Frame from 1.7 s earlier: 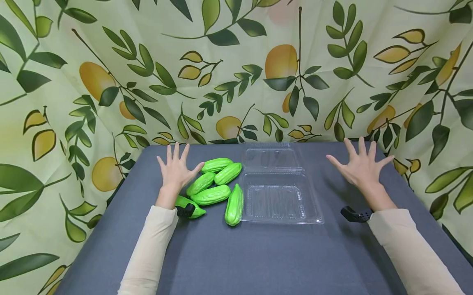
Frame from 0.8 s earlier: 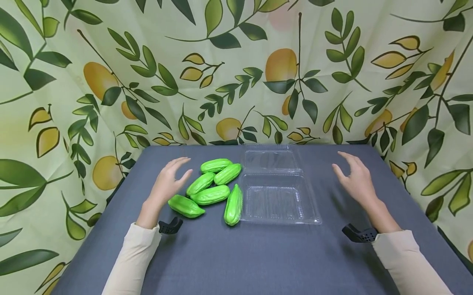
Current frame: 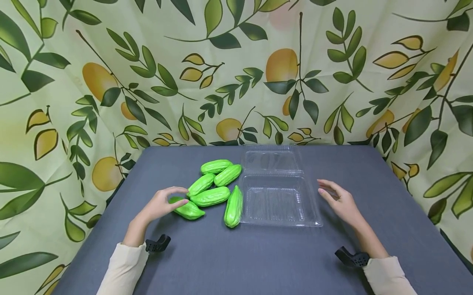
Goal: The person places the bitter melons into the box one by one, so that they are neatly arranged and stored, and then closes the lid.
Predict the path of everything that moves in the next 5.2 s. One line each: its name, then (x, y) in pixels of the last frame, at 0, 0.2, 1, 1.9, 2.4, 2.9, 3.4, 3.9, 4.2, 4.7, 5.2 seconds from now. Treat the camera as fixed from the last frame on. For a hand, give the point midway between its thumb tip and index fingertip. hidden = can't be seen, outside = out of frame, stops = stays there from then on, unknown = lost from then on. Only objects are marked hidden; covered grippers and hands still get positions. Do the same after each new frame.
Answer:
green bitter melon: (187, 209) (187, 209) (186, 210) (187, 208) (193, 203) (202, 199) (210, 195) (218, 192) (225, 191) (237, 191) (249, 190)
left hand: (188, 198) (189, 201) (187, 212) (188, 209) (192, 203) (200, 195) (208, 191) (215, 186) (222, 186) (234, 186) (247, 186)
right hand: (322, 186) (317, 192) (315, 196) stops

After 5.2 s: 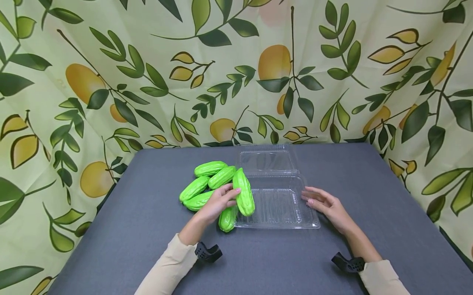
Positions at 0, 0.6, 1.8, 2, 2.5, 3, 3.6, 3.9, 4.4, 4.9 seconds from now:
green bitter melon: (244, 193) (264, 195) (287, 198) (290, 201) (291, 203) (296, 205) stops
left hand: (241, 188) (263, 187) (286, 192) (289, 194) (292, 198) (292, 202) (284, 201) (274, 201) (257, 198) (237, 200)

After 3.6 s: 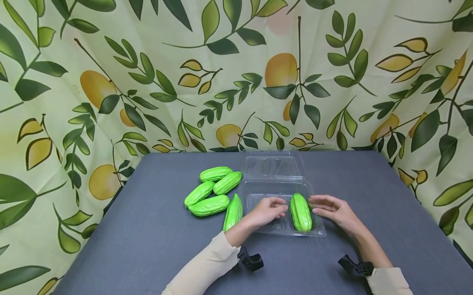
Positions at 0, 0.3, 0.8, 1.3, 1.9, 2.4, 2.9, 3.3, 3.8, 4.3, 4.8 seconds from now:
green bitter melon: (234, 215) (234, 215) (234, 215) (234, 215) (234, 215) (234, 215) (235, 217) (233, 216) (232, 215) (229, 211) (228, 206)
left hand: (290, 208) (279, 207) (263, 204) (242, 205) (231, 211) (233, 218) (233, 220) (232, 220) (230, 219) (226, 214) (224, 209)

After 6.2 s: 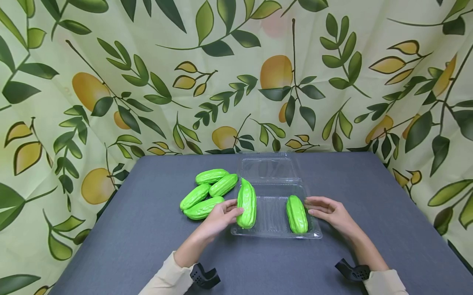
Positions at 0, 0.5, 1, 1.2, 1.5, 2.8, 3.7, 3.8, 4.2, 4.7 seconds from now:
green bitter melon: (247, 204) (253, 204) (261, 206) (263, 207) (267, 206) (278, 209) stops
left hand: (243, 206) (250, 205) (260, 208) (263, 209) (267, 209) (277, 209) (278, 215) (276, 214) (273, 211) (268, 210)

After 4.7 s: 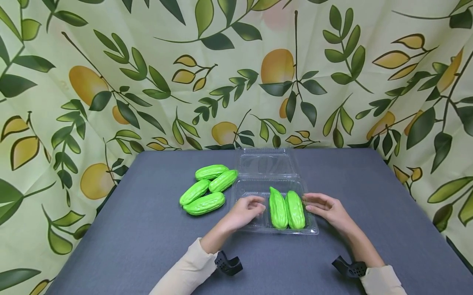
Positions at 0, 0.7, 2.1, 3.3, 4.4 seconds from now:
left hand: (268, 206) (256, 203) (217, 202) (209, 206) (206, 206)

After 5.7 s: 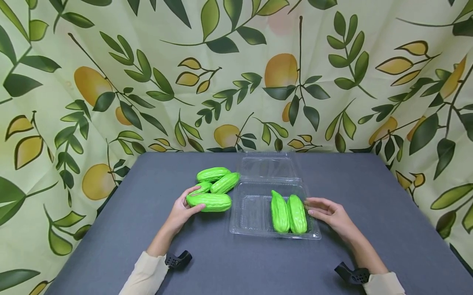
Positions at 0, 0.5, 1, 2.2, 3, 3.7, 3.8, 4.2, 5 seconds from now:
green bitter melon: (209, 202) (210, 200) (213, 198) (227, 198) (237, 197) (245, 197) (245, 197) (250, 198) (255, 201)
left hand: (203, 197) (203, 193) (206, 191) (219, 187) (229, 184) (237, 185) (239, 185) (243, 186) (251, 186)

